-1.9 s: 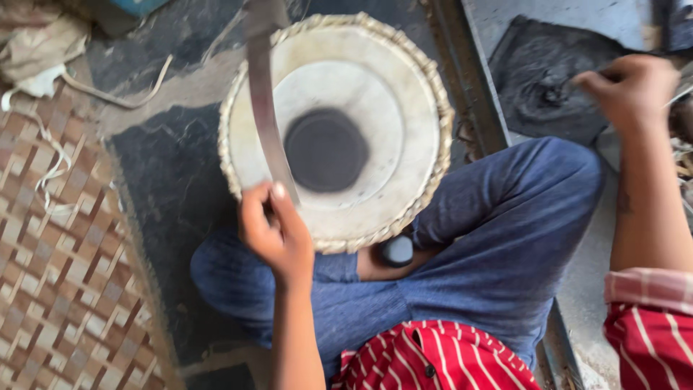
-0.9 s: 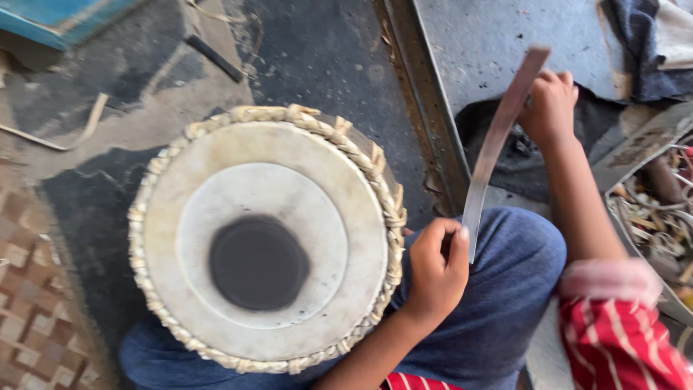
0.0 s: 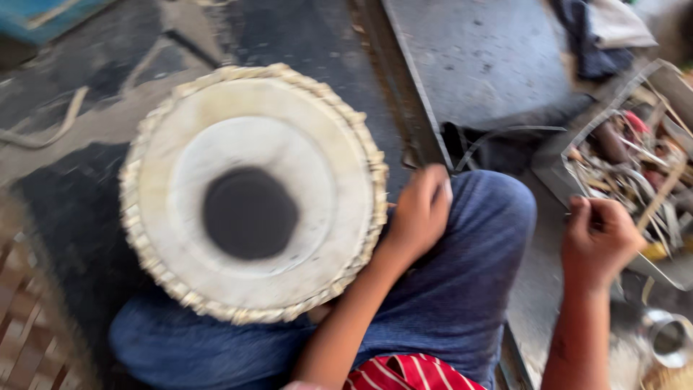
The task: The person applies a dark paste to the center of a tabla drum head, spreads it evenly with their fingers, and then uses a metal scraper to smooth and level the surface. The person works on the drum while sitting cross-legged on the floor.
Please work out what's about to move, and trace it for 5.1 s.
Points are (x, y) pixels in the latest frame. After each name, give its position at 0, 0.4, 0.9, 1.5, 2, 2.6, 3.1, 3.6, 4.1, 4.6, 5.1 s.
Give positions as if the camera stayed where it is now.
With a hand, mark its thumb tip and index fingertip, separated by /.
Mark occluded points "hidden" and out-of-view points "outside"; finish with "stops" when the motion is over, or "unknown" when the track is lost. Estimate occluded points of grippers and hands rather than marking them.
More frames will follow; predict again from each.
tabla drum: (253, 193) (253, 193) (258, 199) (286, 172) (282, 165) (268, 183) (276, 153) (280, 157) (287, 169) (286, 173) (311, 181)
curved metal scraper strip: (505, 130) (553, 132) stops
left hand: (443, 184)/(442, 175) (263, 299)/(224, 260) (232, 199)/(162, 156) (221, 158)/(154, 115) (212, 152)/(134, 102) (167, 163)/(33, 104) (214, 128)/(158, 74) (223, 132)/(168, 82) (228, 135)/(175, 84) (229, 132)/(177, 81) (235, 140)/(187, 87)
right hand: (580, 200)/(578, 203) (393, 301)/(438, 244) (320, 271)/(314, 155) (326, 173)/(330, 104) (313, 185)/(311, 112) (346, 151)/(360, 98) (347, 282)/(331, 234) (339, 248)/(345, 215) (274, 253)/(278, 207) (265, 267)/(291, 190) (255, 342)/(291, 233)

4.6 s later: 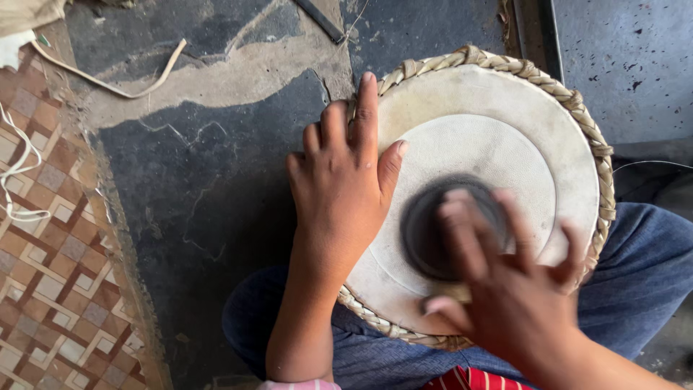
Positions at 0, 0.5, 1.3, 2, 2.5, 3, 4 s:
tabla drum: (460, 200) (481, 217) (464, 222) (461, 230) (466, 204) (460, 191) (447, 212)
left hand: (408, 143)/(370, 74) (410, 152)/(378, 83) (394, 146)/(371, 91) (410, 151)/(387, 91) (488, 128)/(477, 46) (576, 298)/(604, 221) (590, 315)/(643, 251)
right hand: (422, 303)/(453, 217) outside/(475, 279) outside/(429, 342) (609, 223)/(627, 166) (623, 222)/(615, 155) (617, 211)/(615, 151) (602, 205)/(567, 108)

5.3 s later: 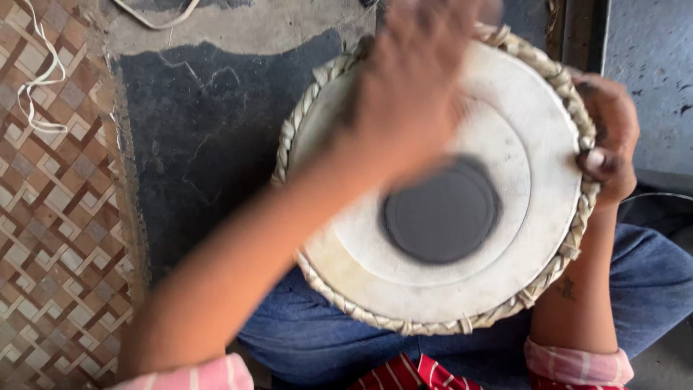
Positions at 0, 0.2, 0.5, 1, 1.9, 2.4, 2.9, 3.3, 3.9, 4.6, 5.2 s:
tabla drum: (435, 179) (436, 182) (437, 179) (424, 157) (437, 199) (443, 184) (445, 189) (444, 187) (445, 222) (434, 240) (443, 258)
left hand: (494, 156)/(527, 66) (540, 342)/(598, 297) (505, 226)/(550, 168) (538, 358)/(599, 290) (531, 55)/outside (524, 84)/outside (571, 286)/(630, 230) (595, 339)/(641, 294) (452, 357)/(438, 265) (471, 352)/(443, 274) (431, 287)/(405, 211)
right hand: (587, 154)/(581, 83) (584, 156)/(580, 86) (589, 157)/(581, 85) (538, 109)/(525, 50) (590, 209)/(604, 138) (609, 198)/(627, 143) (605, 180)/(627, 104) (623, 146)/(650, 114) (419, 327)/(429, 289) (611, 376)/outside (660, 313)/(681, 318)

